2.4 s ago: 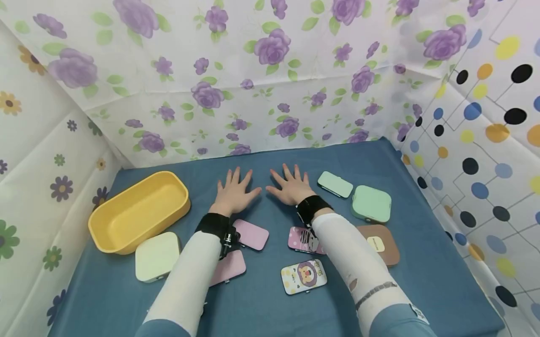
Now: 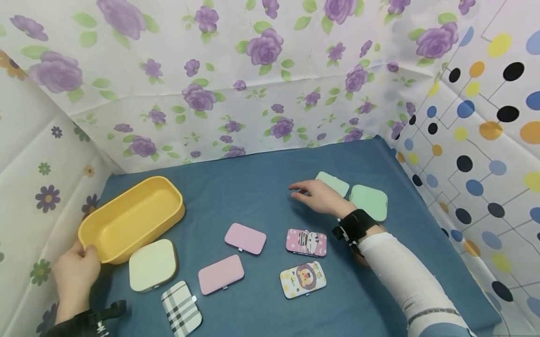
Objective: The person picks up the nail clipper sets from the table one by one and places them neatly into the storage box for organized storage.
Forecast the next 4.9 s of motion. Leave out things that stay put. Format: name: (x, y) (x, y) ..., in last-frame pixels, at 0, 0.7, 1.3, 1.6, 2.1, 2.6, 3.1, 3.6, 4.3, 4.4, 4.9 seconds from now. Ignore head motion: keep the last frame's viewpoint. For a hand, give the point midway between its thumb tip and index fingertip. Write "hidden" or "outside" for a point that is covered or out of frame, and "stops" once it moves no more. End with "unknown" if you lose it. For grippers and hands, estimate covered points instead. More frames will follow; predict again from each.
yellow plastic storage box: (132, 219) (149, 208) (183, 197) (204, 193) (230, 190) (245, 191) (259, 193) (264, 193) stops
left hand: (92, 247) (113, 230) (147, 212) (163, 201) (190, 198) (203, 196) (217, 195) (223, 195) stops
right hand: (287, 191) (285, 195) (283, 196) (281, 196) (284, 196) (288, 190) (295, 193) (300, 193) (303, 192) (303, 191) (323, 180)

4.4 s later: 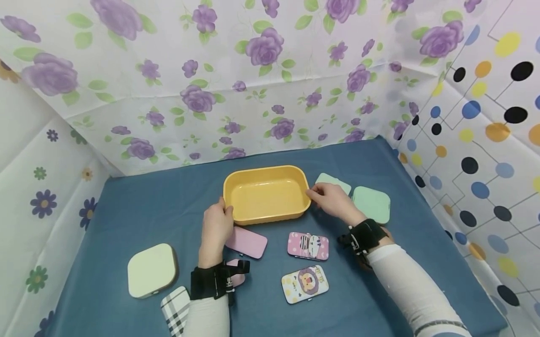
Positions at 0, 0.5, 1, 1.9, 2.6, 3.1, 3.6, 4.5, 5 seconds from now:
mint green square case: (371, 205) (371, 205) (371, 205) (369, 206) (369, 204) (368, 204) (368, 203) (369, 199) (370, 194)
right hand: (304, 193) (325, 182) (359, 182) (366, 199) (368, 200) (368, 207) (371, 208) (370, 198) (370, 191)

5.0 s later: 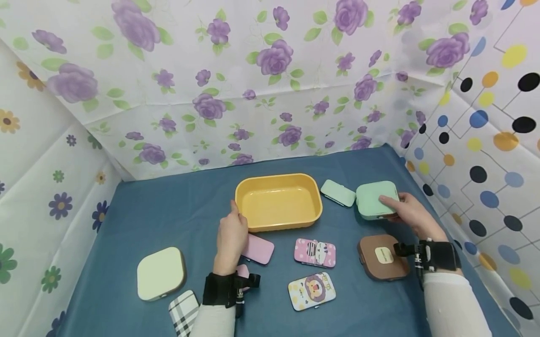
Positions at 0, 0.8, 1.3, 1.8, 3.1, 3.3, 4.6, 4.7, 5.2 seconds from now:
mint green square case: (377, 200) (362, 188) (336, 189) (310, 192) (269, 201) (265, 202) (259, 205) stops
right hand: (377, 198) (365, 186) (340, 186) (314, 186) (274, 189) (270, 190) (265, 192) stops

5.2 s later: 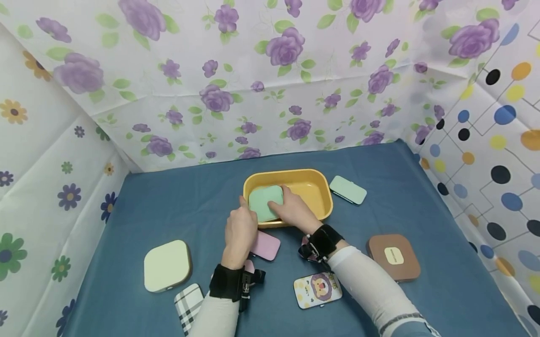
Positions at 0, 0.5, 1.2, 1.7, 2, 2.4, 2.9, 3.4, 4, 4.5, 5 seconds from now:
right hand: (272, 192) (273, 194) (275, 197) (275, 194) (276, 193) (276, 189) (292, 187) (318, 188) (350, 199) (363, 207) (385, 219)

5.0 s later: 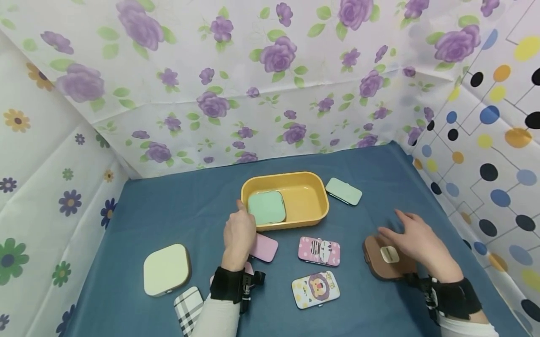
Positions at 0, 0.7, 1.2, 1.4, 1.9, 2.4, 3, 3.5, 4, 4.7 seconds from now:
brown square case: (390, 256) (390, 256) (389, 256) (389, 255) (389, 256) (389, 255) (388, 254) (388, 255) (385, 253) (380, 244)
right hand: (380, 218) (375, 237) (375, 238) (377, 237) (376, 237) (376, 240) (373, 240) (373, 239) (375, 239) (373, 225)

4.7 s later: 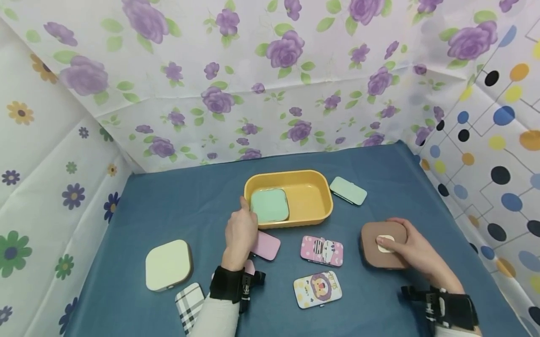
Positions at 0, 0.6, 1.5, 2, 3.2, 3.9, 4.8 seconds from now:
brown square case: (385, 245) (374, 228) (348, 207) (341, 203) (312, 199) (310, 200) (307, 202)
right hand: (377, 226) (370, 209) (348, 190) (340, 186) (308, 181) (303, 184) (301, 185)

